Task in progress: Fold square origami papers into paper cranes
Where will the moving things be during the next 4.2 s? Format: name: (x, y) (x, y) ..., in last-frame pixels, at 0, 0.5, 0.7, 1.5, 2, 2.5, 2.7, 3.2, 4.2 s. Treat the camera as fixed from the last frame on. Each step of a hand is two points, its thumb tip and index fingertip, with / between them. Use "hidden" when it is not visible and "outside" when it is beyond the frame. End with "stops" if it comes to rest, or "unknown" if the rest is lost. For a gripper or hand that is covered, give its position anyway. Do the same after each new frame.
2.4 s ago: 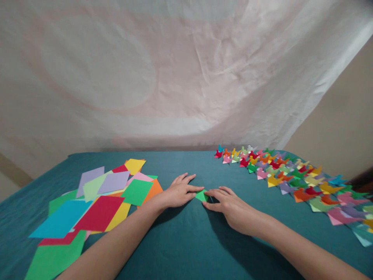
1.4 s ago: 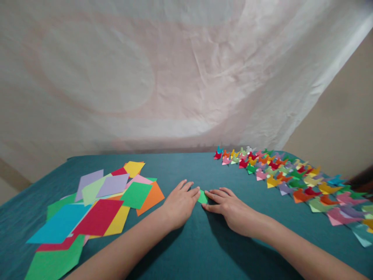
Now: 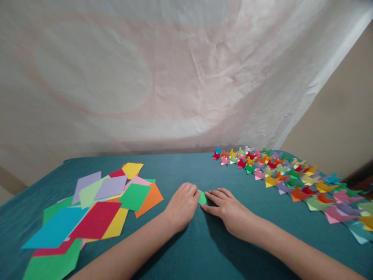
left hand: (201, 199)/(202, 197) (197, 198)/(199, 196) (199, 204)/(197, 206) (200, 205)/(206, 195) (205, 207)/(209, 194) (204, 205)/(205, 204) (203, 204)/(205, 204) (201, 204)/(204, 206) (201, 211)/(204, 209)
right hand: (217, 215)/(201, 208) (212, 214)/(201, 207) (213, 214)/(200, 206) (219, 204)/(206, 199) (212, 200)/(206, 198) (212, 201)/(207, 200) (212, 201)/(207, 200) (211, 200)/(207, 200) (212, 199)/(211, 202)

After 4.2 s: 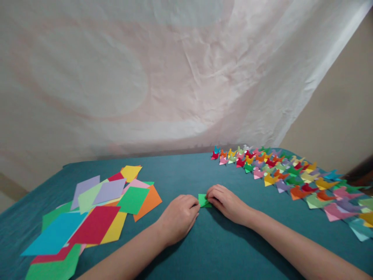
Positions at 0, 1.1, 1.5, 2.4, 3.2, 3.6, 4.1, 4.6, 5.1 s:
left hand: (199, 213)/(202, 210) (199, 219)/(205, 208) (202, 223)/(208, 209) (203, 226)/(206, 208) stops

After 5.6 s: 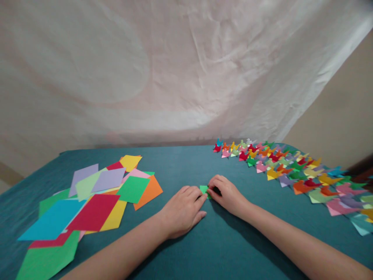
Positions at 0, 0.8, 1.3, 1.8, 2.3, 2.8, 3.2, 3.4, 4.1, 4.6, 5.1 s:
left hand: (207, 216)/(209, 200) (207, 212)/(208, 199) (205, 210)/(204, 203) (195, 199)/(204, 194) (203, 206)/(210, 199) (203, 206)/(210, 200) (202, 206)/(209, 200) (201, 206)/(209, 200) (201, 205)/(207, 191) (197, 202)/(205, 188) (196, 201)/(204, 188)
right hand: (210, 190)/(210, 193) (212, 189)/(213, 184) (211, 189)/(214, 185) (211, 189)/(214, 185) (211, 189)/(214, 185) (213, 186)/(215, 182) (212, 189)/(214, 180) (212, 189)/(214, 181) (212, 193)/(211, 192) (207, 202)/(207, 197) (209, 202)/(204, 198)

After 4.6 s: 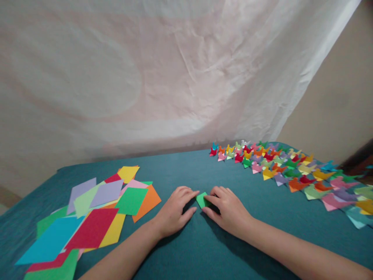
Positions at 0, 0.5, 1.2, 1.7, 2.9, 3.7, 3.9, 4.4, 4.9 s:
left hand: (195, 209)/(202, 194) (194, 208)/(201, 195) (199, 211)/(203, 205) (199, 209)/(202, 204) (198, 199)/(198, 203) (198, 198)/(198, 201) (198, 197)/(198, 201) (205, 222)/(204, 204) (212, 234)/(205, 205)
right hand: (205, 208)/(205, 203) (207, 208)/(202, 204) (207, 206)/(199, 206) (206, 202)/(200, 204) (208, 202)/(200, 205) (219, 209)/(201, 208) stops

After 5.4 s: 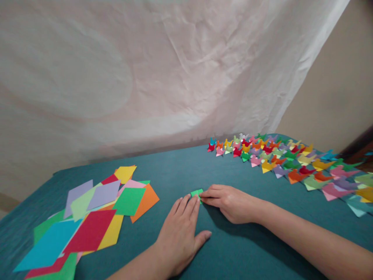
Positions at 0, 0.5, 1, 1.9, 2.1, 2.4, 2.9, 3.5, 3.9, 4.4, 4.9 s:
left hand: (211, 232)/(203, 203) (211, 233)/(203, 203) (211, 231)/(205, 203) (211, 230)/(204, 202) (211, 228)/(205, 201) (209, 225)/(205, 201) (205, 219)/(199, 200) (199, 213)/(199, 202) (198, 212)/(199, 202) (199, 211)/(200, 200) (196, 210)/(198, 201)
right hand: (216, 207)/(199, 203) (215, 207)/(199, 203) (213, 206)/(199, 203) (214, 204)/(203, 206) (213, 205)/(203, 206) (213, 204)/(205, 206) (213, 205)/(204, 207) (212, 205)/(203, 207) (209, 206)/(199, 204) (207, 207)/(198, 204) (210, 207)/(204, 208)

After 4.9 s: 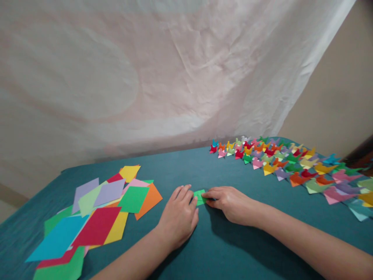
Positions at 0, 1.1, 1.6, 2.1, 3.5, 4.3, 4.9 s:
left hand: (199, 209)/(200, 201) (200, 197)/(199, 193) (201, 199)/(197, 191) (204, 200)/(202, 194) (201, 207)/(203, 206) (207, 208)/(205, 208) (206, 206)/(205, 208)
right hand: (212, 206)/(206, 207) (209, 205)/(207, 207) (216, 201)/(208, 204) (210, 199)/(211, 200) (211, 203)/(213, 207) (213, 206)/(212, 208) (211, 204)/(212, 203)

